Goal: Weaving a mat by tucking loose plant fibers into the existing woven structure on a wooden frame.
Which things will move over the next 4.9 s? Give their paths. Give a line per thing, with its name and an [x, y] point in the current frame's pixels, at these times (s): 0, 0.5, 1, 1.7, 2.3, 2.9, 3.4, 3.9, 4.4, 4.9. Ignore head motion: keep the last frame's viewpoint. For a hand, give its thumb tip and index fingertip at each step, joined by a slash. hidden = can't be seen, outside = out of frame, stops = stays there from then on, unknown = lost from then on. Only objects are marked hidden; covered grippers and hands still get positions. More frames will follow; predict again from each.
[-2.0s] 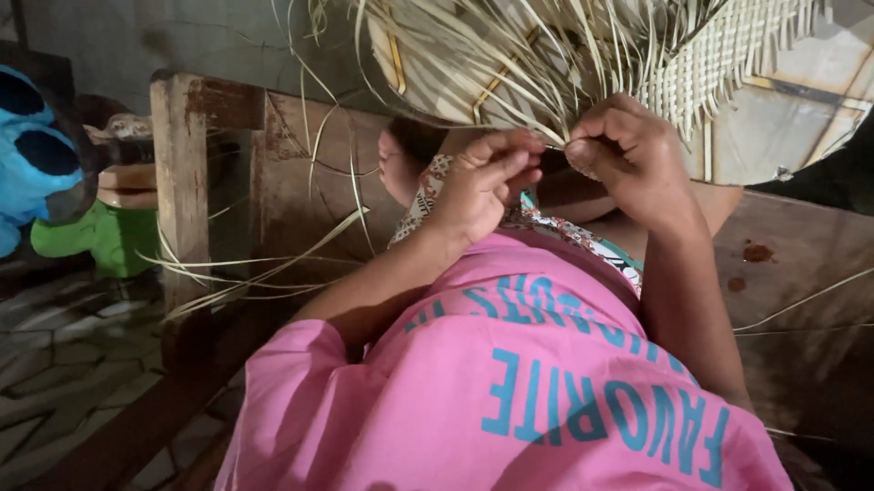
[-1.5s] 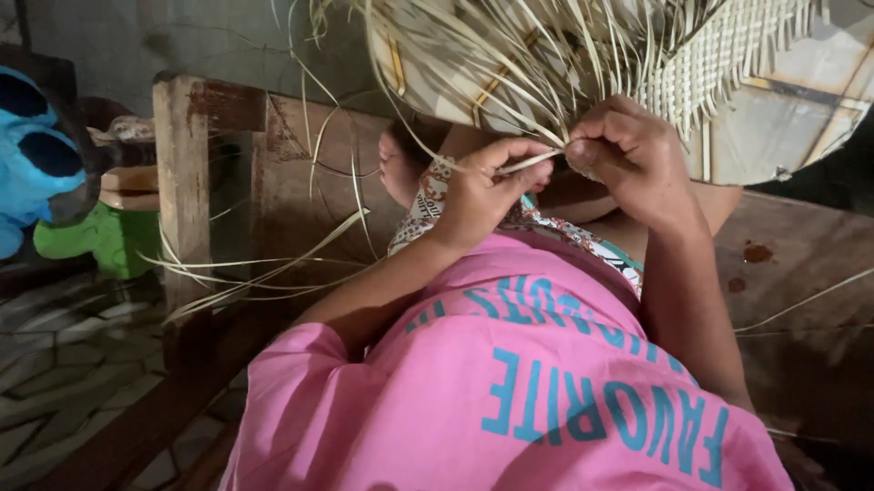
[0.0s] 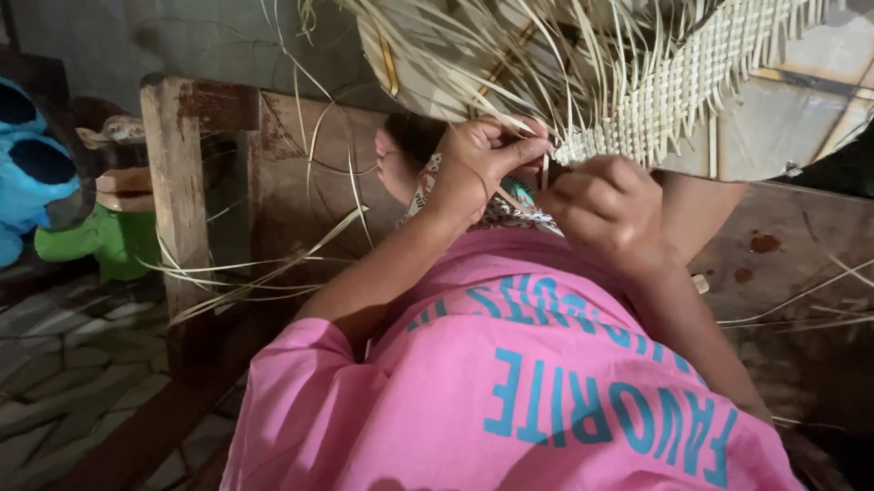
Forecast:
partly woven straw mat with loose fibers: [655, 89] [660, 72] [662, 80] [693, 57] [669, 77] [678, 63] [672, 72] [668, 72] [675, 76] [677, 77]
left hand: [547, 146]/[545, 134] [523, 153]/[538, 154] [546, 151]/[542, 140] [547, 157]/[552, 166] [544, 149]/[551, 137] [541, 154]/[554, 151] [546, 152]/[542, 140] [325, 166]/[346, 150] outside [559, 213]/[572, 202]
right hand: [548, 184]/[539, 194] [610, 84]/[609, 98] [533, 190]/[556, 183] [545, 120]/[538, 104] [533, 192]/[545, 191] [568, 119]/[565, 112] [546, 141]/[542, 139] [547, 139]/[536, 143] [540, 141]/[538, 139] [563, 153]/[552, 140]

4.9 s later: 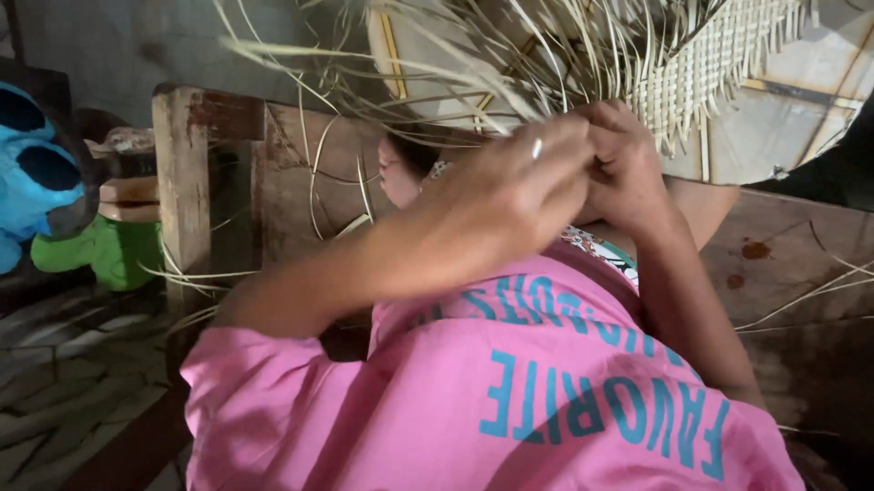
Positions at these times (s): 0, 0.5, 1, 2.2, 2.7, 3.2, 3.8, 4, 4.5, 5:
partly woven straw mat with loose fibers: [675, 79] [672, 80] [658, 102] [658, 91] [657, 94] [659, 92] [661, 96] [662, 95] [653, 102] [650, 103]
left hand: [567, 204]/[580, 194] [524, 135]/[547, 136] [551, 144]/[525, 159] [559, 164]/[554, 178] [556, 166]/[555, 165] [555, 172]/[555, 166] [557, 170]/[572, 165] [552, 167]/[565, 159] [542, 164]/[545, 183] [539, 165]/[546, 152]
right hand: [566, 154]/[556, 143] [570, 151]/[565, 141] [533, 198]/[521, 177] [614, 127]/[622, 140] [577, 158]/[562, 152] [585, 148]/[574, 146] [576, 164]/[602, 157] [572, 163]/[581, 149] [564, 169]/[566, 164] [569, 169]/[571, 167]

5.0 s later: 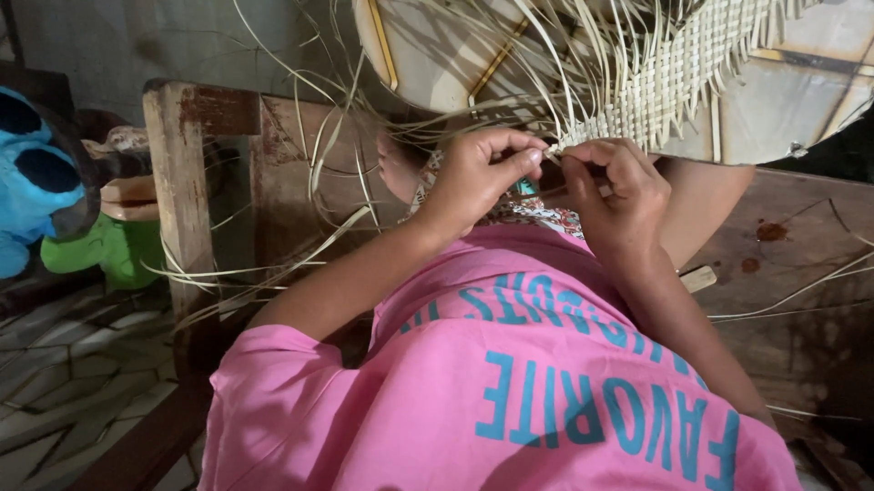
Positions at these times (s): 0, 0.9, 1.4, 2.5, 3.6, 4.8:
partly woven straw mat with loose fibers: [658, 82] [660, 76] [659, 75] [665, 70] [662, 65] [672, 62]
left hand: [540, 152]/[547, 138] [519, 152]/[535, 137] [525, 149]/[543, 135] [517, 153]/[517, 148] [512, 132]/[519, 120] [519, 144]/[526, 155]
right hand: [572, 155]/[574, 153] [560, 146]/[553, 141] [554, 147]/[550, 144] [535, 136]/[527, 145] [593, 118]/[595, 116] [637, 111]/[630, 118]

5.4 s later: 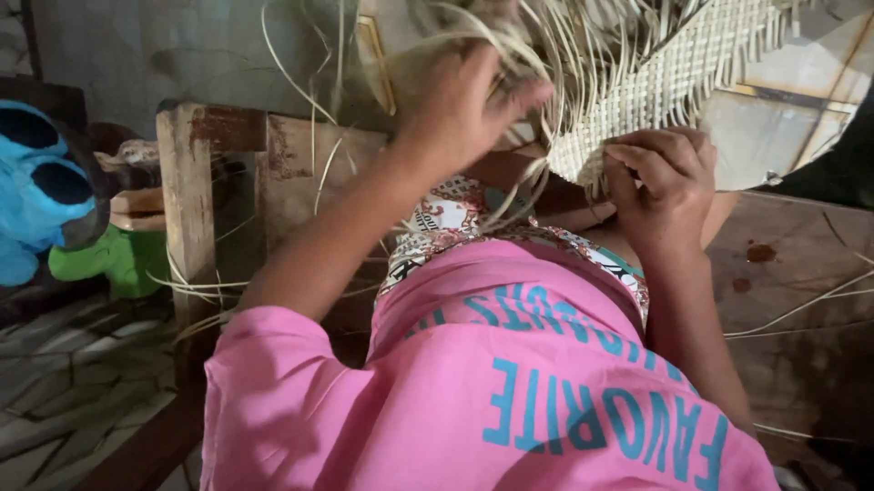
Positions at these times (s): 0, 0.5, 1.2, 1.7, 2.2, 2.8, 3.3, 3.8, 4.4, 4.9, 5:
partly woven straw mat with loose fibers: [653, 85] [651, 82] [649, 77] [652, 87] [596, 125] [620, 115] [656, 93] [631, 87] [650, 65] [643, 74] [648, 79]
left hand: [544, 84]/[521, 72] [487, 137]/[492, 152] [518, 145]/[525, 145] [526, 143]/[504, 112] [536, 135]/[534, 133] [531, 167]/[533, 167] [548, 146]/[550, 130] [526, 152]/[522, 168] [524, 158]/[523, 153] [519, 147]/[523, 142] [517, 147]/[526, 141]
right hand: [612, 143]/[612, 150] [590, 166]/[596, 160] [568, 133]/[555, 130] [534, 111]/[540, 108] [524, 78]/[577, 17] [568, 52]/[567, 21] unknown

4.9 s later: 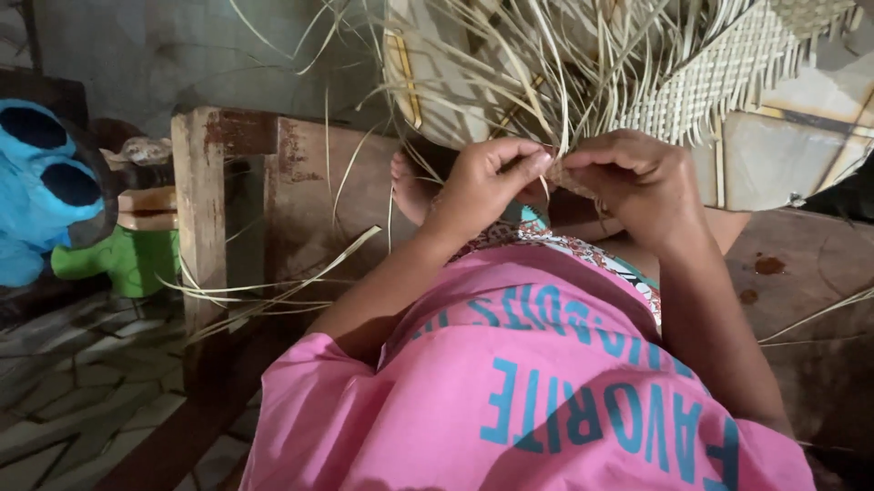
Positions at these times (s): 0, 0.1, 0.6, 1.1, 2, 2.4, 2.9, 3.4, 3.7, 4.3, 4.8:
partly woven straw mat with loose fibers: [676, 89] [681, 93] [685, 93] [685, 91] [680, 98] [675, 102] [679, 96] [678, 97] [671, 97] [668, 105] [681, 96]
left hand: [547, 157]/[550, 152] [544, 157]/[552, 151] [551, 161]/[545, 148] [548, 174]/[549, 164] [533, 167]/[542, 162] [530, 165]/[537, 173] [544, 160]/[547, 160] [525, 162]/[530, 167] [537, 158]/[540, 152] [536, 158]/[537, 165] [540, 167]/[541, 163]
right hand: [565, 170]/[561, 160] [564, 171]/[564, 157] [557, 161]/[560, 144] [570, 142]/[568, 147] [543, 152]/[549, 150] [554, 143]/[552, 142] [554, 137]/[556, 138] [563, 135]/[561, 136] [555, 149]/[556, 142] [566, 179]/[566, 179] [582, 148]/[576, 139]

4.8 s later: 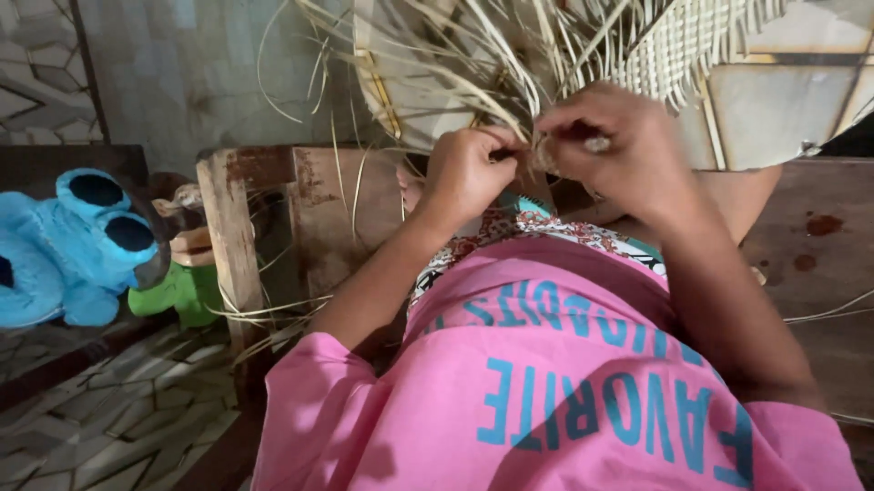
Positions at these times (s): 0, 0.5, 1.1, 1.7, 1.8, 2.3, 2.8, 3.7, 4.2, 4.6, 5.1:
left hand: [527, 157]/[528, 153] [514, 147]/[502, 158] [515, 147]/[522, 140] [523, 140]/[523, 130] [522, 139]/[525, 134] [523, 143]/[499, 161] [532, 147]/[526, 140] [533, 145]/[507, 154] [522, 146]/[499, 169] [525, 136]/[502, 166] [537, 148]/[503, 176]
right hand: [555, 133]/[545, 125] [547, 124]/[532, 127] [544, 106]/[537, 101] [548, 117]/[536, 119] [541, 121]/[533, 117] [544, 112]/[544, 114] [556, 159]/[551, 152] [532, 126]/[535, 119] [569, 96]/[572, 107] [537, 126]/[553, 121] [561, 104]/[570, 107]

